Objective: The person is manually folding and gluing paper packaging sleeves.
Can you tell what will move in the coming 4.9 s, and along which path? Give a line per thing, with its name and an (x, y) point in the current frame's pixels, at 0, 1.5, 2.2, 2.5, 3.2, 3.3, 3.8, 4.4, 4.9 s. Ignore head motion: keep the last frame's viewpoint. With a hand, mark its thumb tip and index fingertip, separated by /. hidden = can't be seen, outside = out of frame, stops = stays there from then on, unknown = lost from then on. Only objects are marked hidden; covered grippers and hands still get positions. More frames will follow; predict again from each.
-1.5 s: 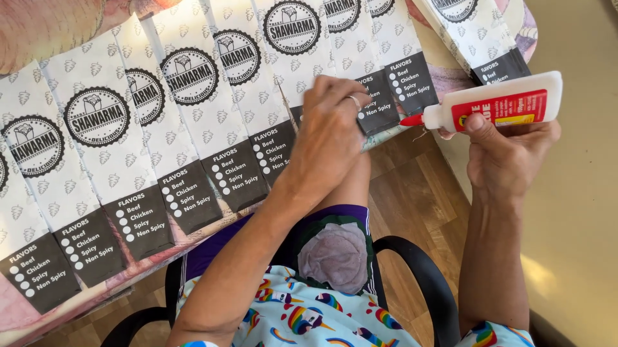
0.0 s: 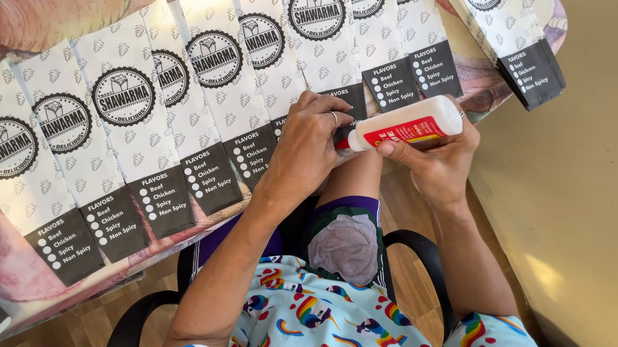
white glue bottle with red tip: (404, 126) (351, 151) (359, 150) (406, 136) (349, 152) (337, 157) (351, 151) (330, 158) (307, 162)
left hand: (345, 135)/(352, 119) (302, 182)/(306, 139) (282, 160)/(307, 137) (294, 152)/(309, 136) (269, 195)/(263, 168) (271, 201)/(262, 166) (273, 191)/(264, 164) (242, 180)/(262, 168) (214, 209)/(211, 192)
right hand: (383, 144)/(411, 119) (344, 170)/(372, 136) (355, 169)/(393, 138) (399, 151)/(427, 131) (342, 172)/(380, 139) (325, 179)/(350, 141) (345, 172)/(382, 144) (325, 178)/(359, 144) (305, 182)/(338, 150)

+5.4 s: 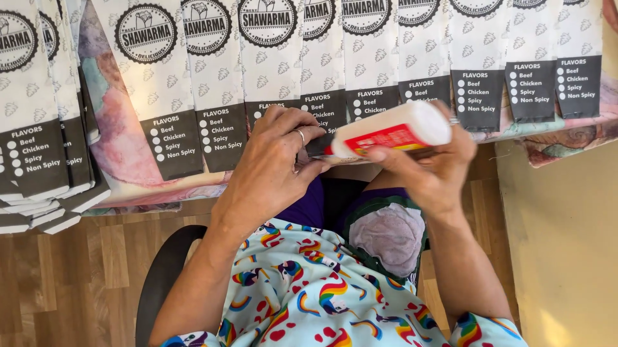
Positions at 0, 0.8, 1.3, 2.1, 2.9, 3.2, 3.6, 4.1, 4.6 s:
white glue bottle with red tip: (389, 132) (417, 129) (348, 134) (341, 138) (318, 134) (264, 142) (270, 141) (242, 146) (278, 136)
left hand: (327, 166)/(324, 133) (296, 138)/(324, 132) (276, 167)/(276, 138) (271, 153)/(275, 138) (224, 155)/(223, 145) (217, 180)/(220, 148) (219, 176)/(220, 147) (198, 157)/(218, 145) (170, 157)/(175, 148)
right hand: (371, 151)/(406, 124) (403, 148)/(467, 127) (334, 148)/(360, 128) (328, 155)/(368, 131) (311, 148)/(336, 121) (255, 161)/(289, 138) (266, 159)/(291, 130) (240, 163)/(273, 138) (278, 148)/(303, 124)

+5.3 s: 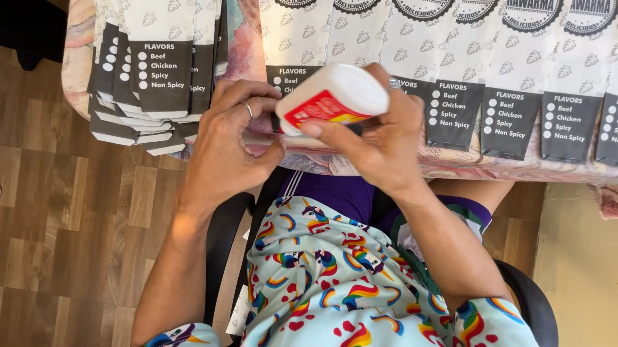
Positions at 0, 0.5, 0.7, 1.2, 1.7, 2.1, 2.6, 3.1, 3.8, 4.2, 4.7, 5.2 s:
white glue bottle with red tip: (330, 101) (355, 106) (326, 100) outside outside outside outside stops
left hand: (273, 140)/(287, 110) (280, 126)/(287, 112) (258, 120)/(283, 111) (263, 107)/(291, 104) (610, 114)/outside outside outside outside outside outside outside outside
right hand: (305, 123)/(347, 114) (329, 126)/(370, 111) (303, 122)/(347, 113) outside outside outside outside outside outside outside outside outside

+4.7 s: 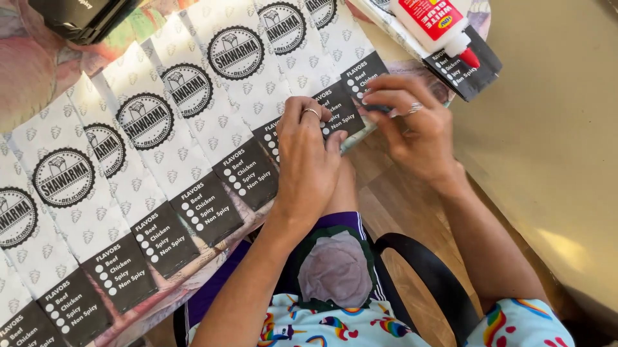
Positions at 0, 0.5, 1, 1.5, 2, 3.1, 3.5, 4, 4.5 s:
black and white shawarma paper sleeve: (341, 31) (342, 31) (342, 33) (342, 35) (341, 33) (341, 46) stops
left hand: (345, 133)/(330, 122) (379, 116)/(381, 101) (376, 111)/(377, 116) (372, 110)/(370, 100) (382, 106)/(373, 91) (289, 183)/(281, 164) (301, 176)/(296, 176) (288, 167)/(292, 173) (289, 175)/(289, 157)
right hand: (367, 108)/(364, 100) (399, 100)/(396, 94) (402, 89)/(398, 91) (378, 95)/(402, 76) (392, 87)/(400, 80) (313, 169)/(306, 154) (320, 166)/(319, 159) (311, 153)/(318, 151) (314, 144)/(312, 142)

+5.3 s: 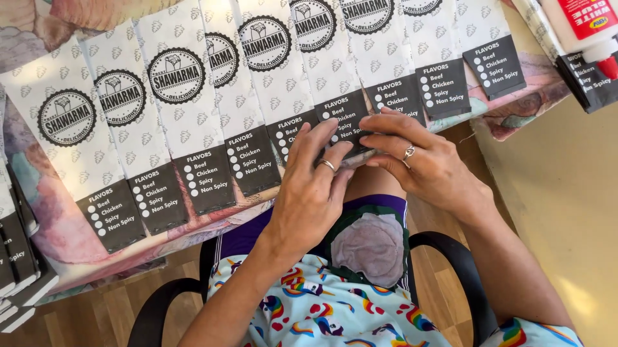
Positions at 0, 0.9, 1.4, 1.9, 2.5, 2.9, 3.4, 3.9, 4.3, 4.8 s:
left hand: (347, 163)/(347, 145) (341, 153)/(334, 150) (360, 146)/(339, 137) (306, 176)/(307, 167) (300, 181)/(297, 179) (292, 168)/(289, 181) (284, 176)/(276, 167) (288, 169)/(286, 158) (255, 197)/(246, 181) (248, 199)/(248, 194)
right hand: (372, 158)/(365, 141) (362, 141)/(375, 129) (367, 138)/(373, 128) (347, 157)/(341, 140) (329, 170)/(326, 166) (321, 157)/(324, 162) (315, 151)/(320, 146) (315, 151)/(316, 149) (276, 184)/(271, 171) (281, 185)/(274, 184)

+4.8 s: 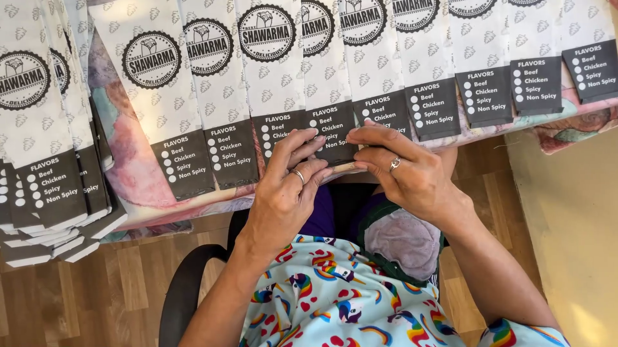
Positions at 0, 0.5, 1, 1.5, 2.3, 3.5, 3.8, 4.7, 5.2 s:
black and white shawarma paper sleeve: (214, 80) (214, 80) (214, 80) (214, 80) (214, 80) (214, 80) (214, 80) (225, 86) (226, 85)
left hand: (326, 169)/(325, 165) (321, 156)/(308, 151) (346, 150)/(316, 137) (286, 171)/(295, 161) (276, 179)/(276, 174) (262, 169)/(269, 158) (224, 192)/(215, 183) (229, 179)/(228, 186) (220, 179)/(212, 174)
right hand: (367, 158)/(356, 158) (347, 149)/(357, 139) (356, 143)/(357, 136) (343, 147)/(339, 131) (311, 172)/(308, 169) (308, 161)/(303, 154) (318, 154)/(302, 147) (261, 173)/(262, 179) (269, 171)/(260, 163)

